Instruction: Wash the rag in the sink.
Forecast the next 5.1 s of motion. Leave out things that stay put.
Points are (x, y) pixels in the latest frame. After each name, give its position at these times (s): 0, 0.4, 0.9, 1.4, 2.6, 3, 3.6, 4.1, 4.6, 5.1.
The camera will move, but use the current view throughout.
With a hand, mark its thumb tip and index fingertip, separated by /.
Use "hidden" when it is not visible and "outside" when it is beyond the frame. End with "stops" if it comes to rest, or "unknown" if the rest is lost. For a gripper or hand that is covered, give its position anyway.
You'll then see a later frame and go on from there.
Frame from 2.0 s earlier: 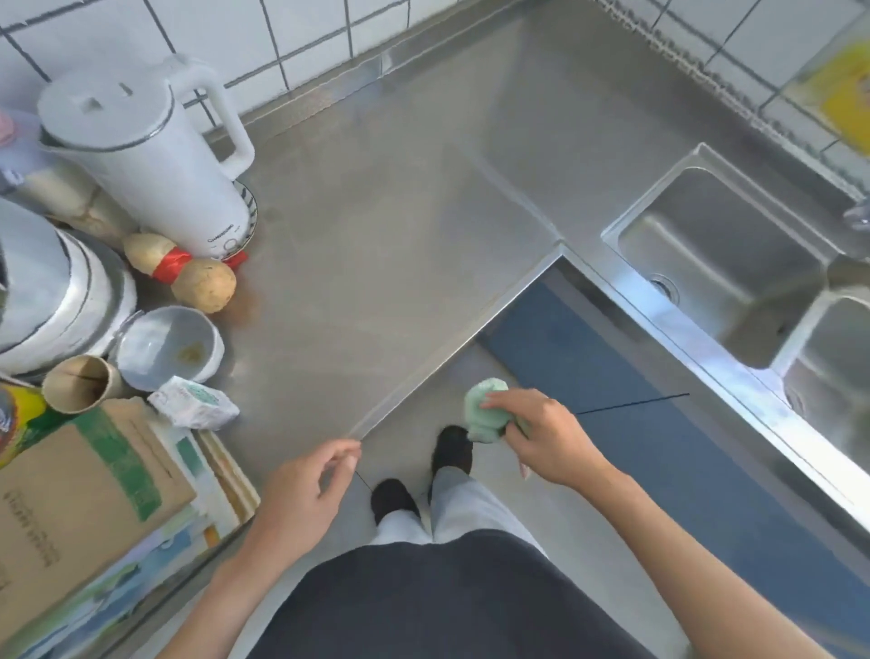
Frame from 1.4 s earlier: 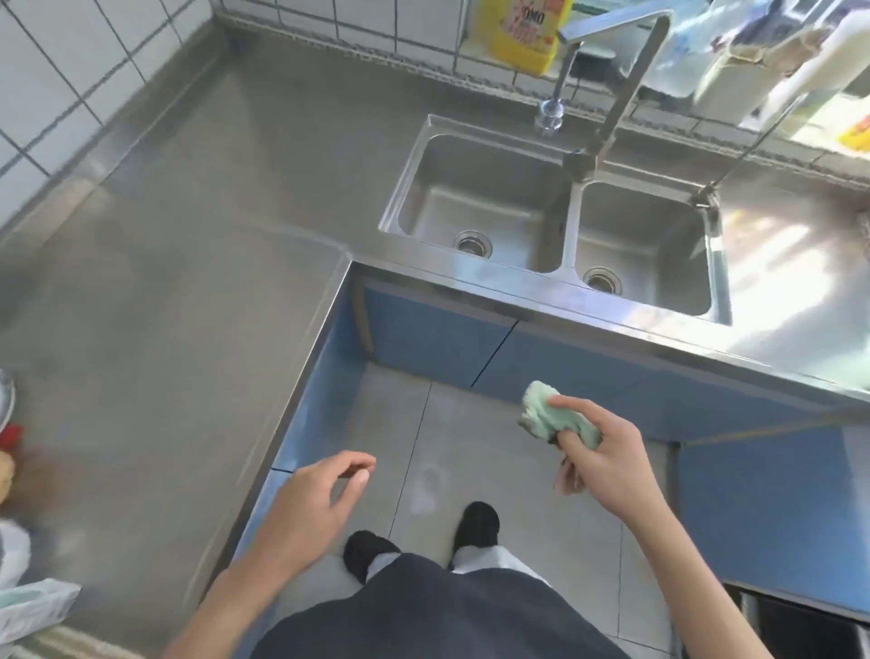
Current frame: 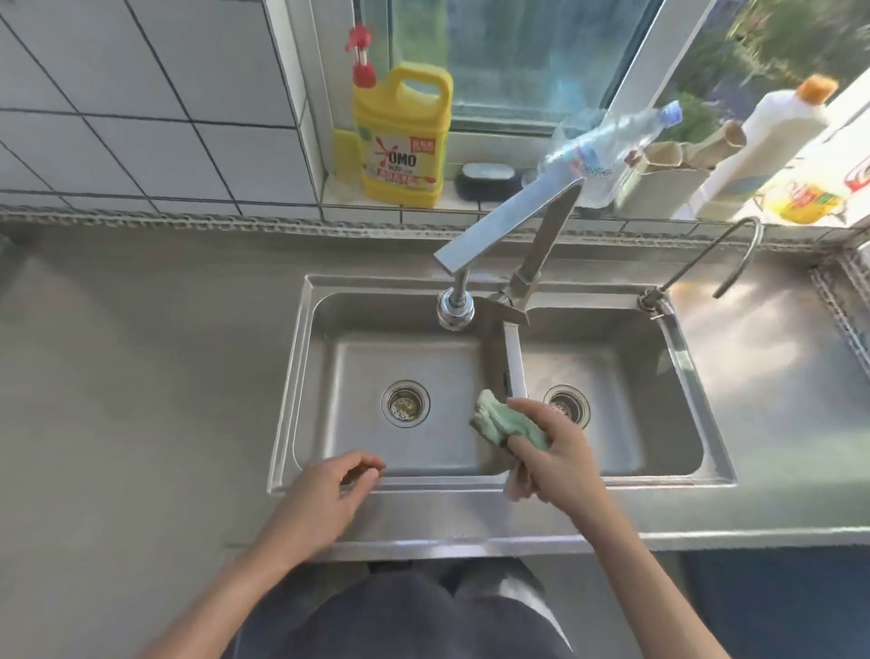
green cleaning rag: (506, 423) (450, 394) (426, 368) (449, 375) (446, 376) (442, 371) (454, 369) (445, 377) (461, 368) (465, 372)
left hand: (376, 475)/(386, 474) (402, 356)/(444, 381) (398, 345)/(425, 358) (429, 342)/(446, 355) (428, 339)/(448, 346) (416, 345)/(426, 354) (424, 330)/(438, 350) (432, 328)/(439, 343) (457, 328)/(461, 330) (454, 329)/(465, 339)
right hand: (516, 441)/(504, 408) (464, 376)/(442, 377) (505, 336)/(517, 344) (513, 312)/(521, 331) (450, 332)/(439, 366) (449, 330)/(450, 331) (442, 330)/(443, 327) (436, 336)/(434, 344) (460, 328)/(466, 334) (453, 331)/(448, 360)

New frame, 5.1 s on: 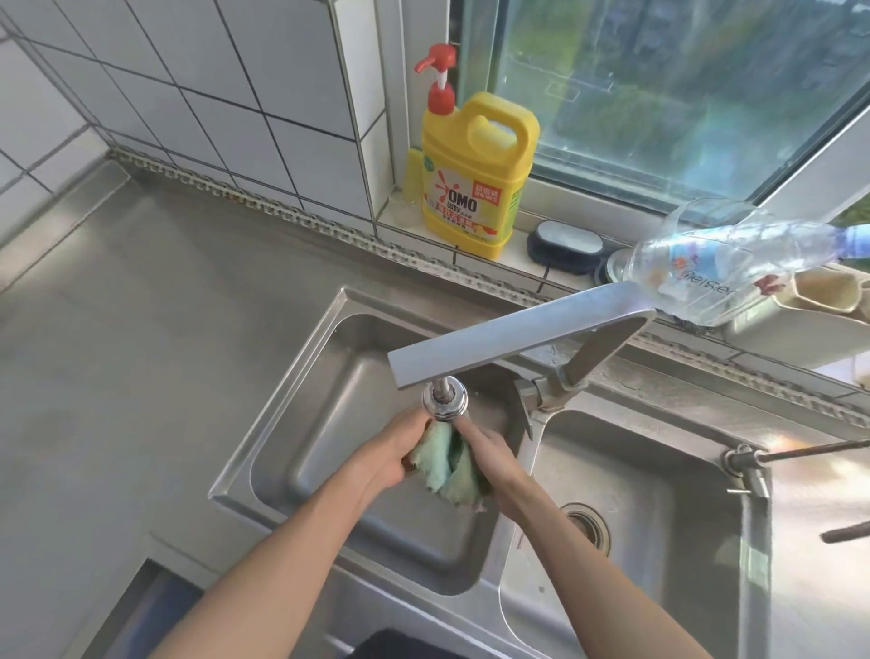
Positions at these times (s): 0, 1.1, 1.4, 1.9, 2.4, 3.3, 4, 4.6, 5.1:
green cleaning rag: (447, 463) (436, 458) (447, 470) (457, 457) (461, 459) (471, 460) (450, 448) (454, 464) (442, 467)
left hand: (455, 409)/(462, 425) (427, 427)/(423, 420) (439, 459)/(430, 452) (431, 432)/(438, 451) (425, 427)/(425, 414) (419, 395)/(449, 434) (417, 394)/(429, 423) (445, 419)/(450, 430) (441, 413)/(445, 421)
right hand: (453, 411)/(439, 438) (446, 422)/(442, 435) (447, 425)/(447, 428) (461, 417)/(461, 427) (463, 417)/(455, 430) (500, 422)/(499, 451) (485, 395)/(467, 429) (462, 411)/(461, 421) (447, 421)/(440, 427)

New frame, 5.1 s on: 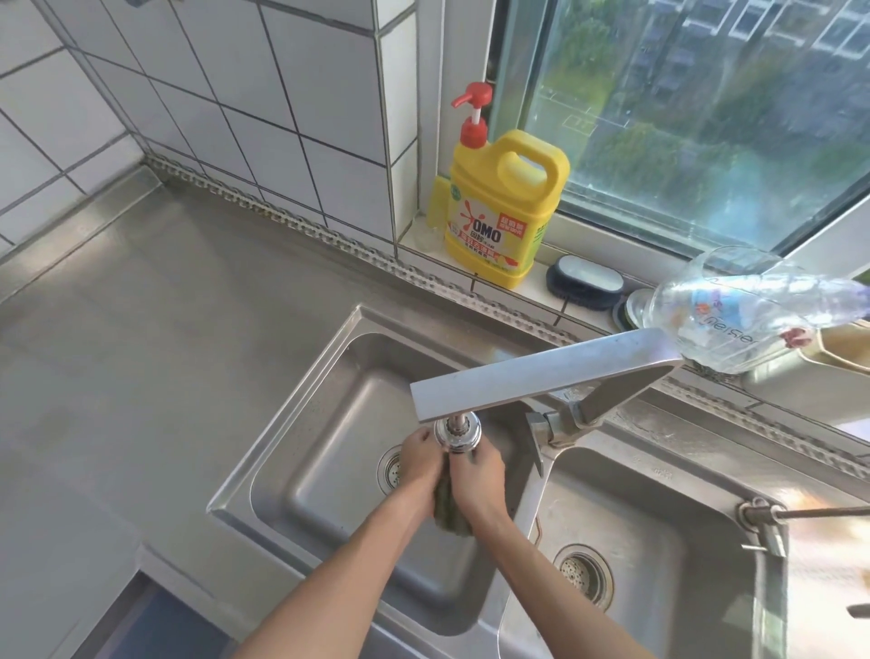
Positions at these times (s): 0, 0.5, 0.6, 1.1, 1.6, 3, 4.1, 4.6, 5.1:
green cleaning rag: (447, 499) (468, 489) (468, 488) (446, 508) (463, 490) (440, 499) (449, 493) (472, 488) (451, 482)
left hand: (449, 441)/(454, 451) (457, 445)/(466, 460) (461, 444)/(470, 463) (448, 433)/(454, 445) (448, 477)/(455, 453) (430, 420)/(443, 437) (449, 432)/(454, 444) (463, 463)/(474, 462) (455, 417)/(468, 433)
right hand: (455, 451)/(448, 456) (464, 435)/(463, 447) (472, 431)/(472, 447) (440, 445)/(442, 462) (432, 448)/(438, 451) (436, 445)/(432, 456) (458, 446)/(456, 463) (462, 440)/(476, 461) (492, 437)/(448, 454)

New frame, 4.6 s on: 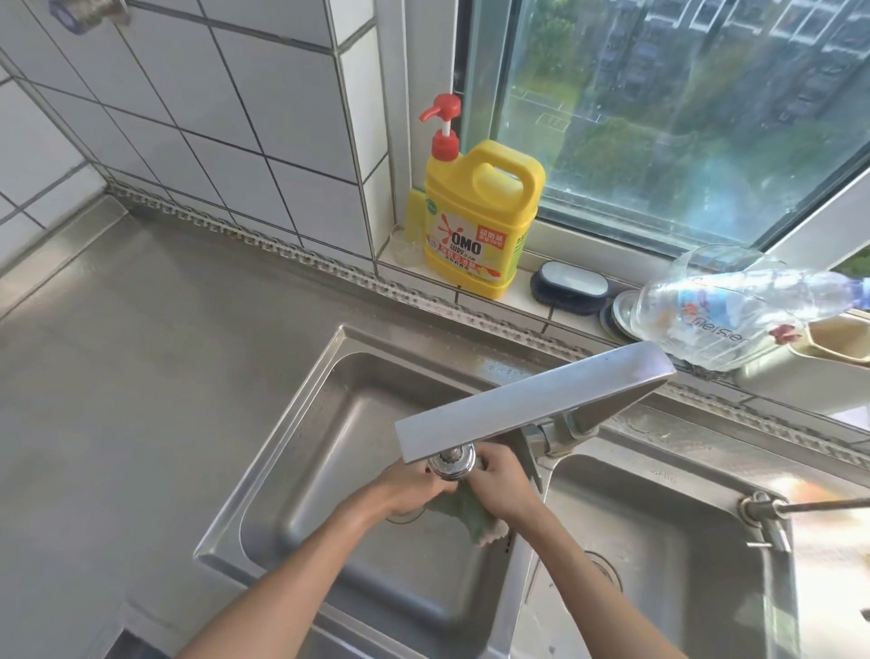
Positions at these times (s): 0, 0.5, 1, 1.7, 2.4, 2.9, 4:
green cleaning rag: (470, 511) (448, 507) (448, 506) (441, 494) (439, 524) (451, 516) (453, 513)
left hand: (460, 486)/(471, 483) (447, 440)/(463, 453) (426, 450)/(442, 452) (416, 444)/(426, 451) (439, 453)/(444, 453) (453, 446)/(457, 457) (460, 459)/(468, 464)
right hand: (457, 460)/(472, 481) (487, 455)/(443, 475) (480, 456)/(480, 481) (466, 440)/(463, 447) (444, 466)/(441, 476) (445, 449)/(444, 454) (464, 450)/(465, 452)

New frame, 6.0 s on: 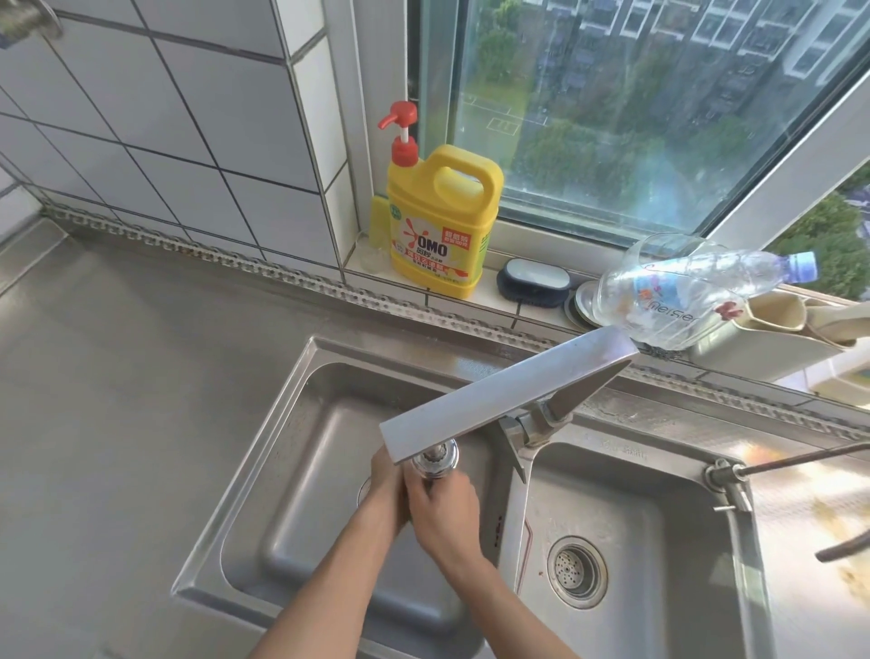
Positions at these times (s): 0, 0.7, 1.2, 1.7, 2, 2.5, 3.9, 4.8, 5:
green cleaning rag: hidden (424, 514) (443, 504) (427, 508) (410, 507) (443, 523) (389, 552) (380, 544) (376, 556)
left hand: (415, 434)/(418, 446) (405, 437)/(416, 440) (431, 442)/(441, 452) (422, 464)/(425, 473) (410, 446)/(419, 451) (430, 454)/(440, 460) (381, 477)/(408, 509) (377, 480)/(412, 484) (402, 480)/(385, 491)
right hand: (410, 465)/(421, 495) (417, 459)/(425, 472) (434, 438)/(443, 459) (427, 452)/(424, 453) (431, 468)/(411, 485) (438, 442)/(443, 457) (530, 462)/(543, 470) (345, 543)/(338, 567) (340, 573)/(364, 577)

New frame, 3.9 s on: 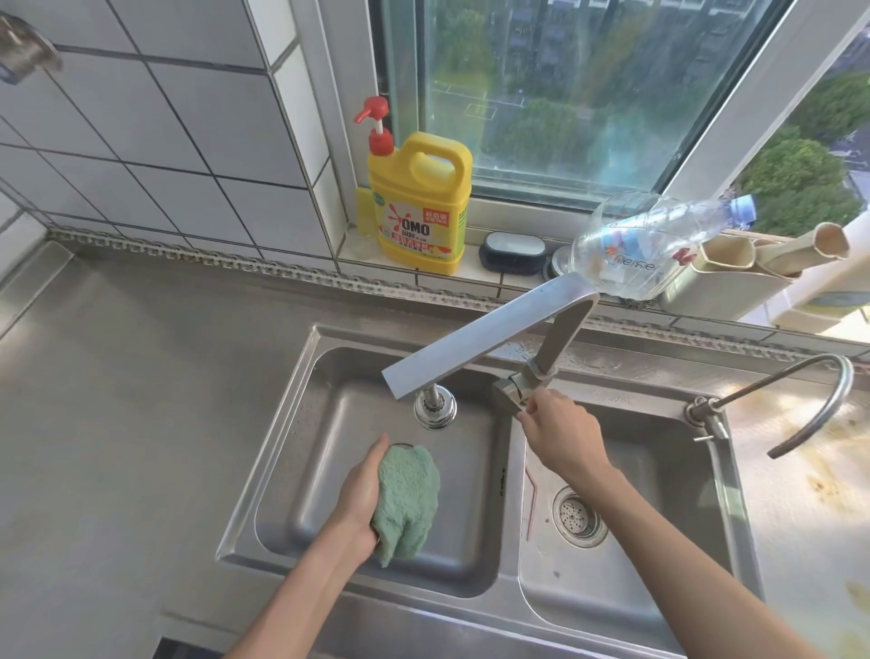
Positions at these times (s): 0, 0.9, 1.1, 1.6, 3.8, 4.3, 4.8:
green cleaning rag: (405, 500) (396, 486) (393, 497) hidden hidden (392, 467) (379, 480)
left hand: (391, 436)/(419, 464) (388, 433)/(420, 438) (409, 429)/(396, 445) (390, 430)/(406, 427) unknown
right hand: (523, 411)/(535, 417) (365, 485)/(362, 506) (364, 513)/(385, 516) (405, 482)/(404, 468) unknown

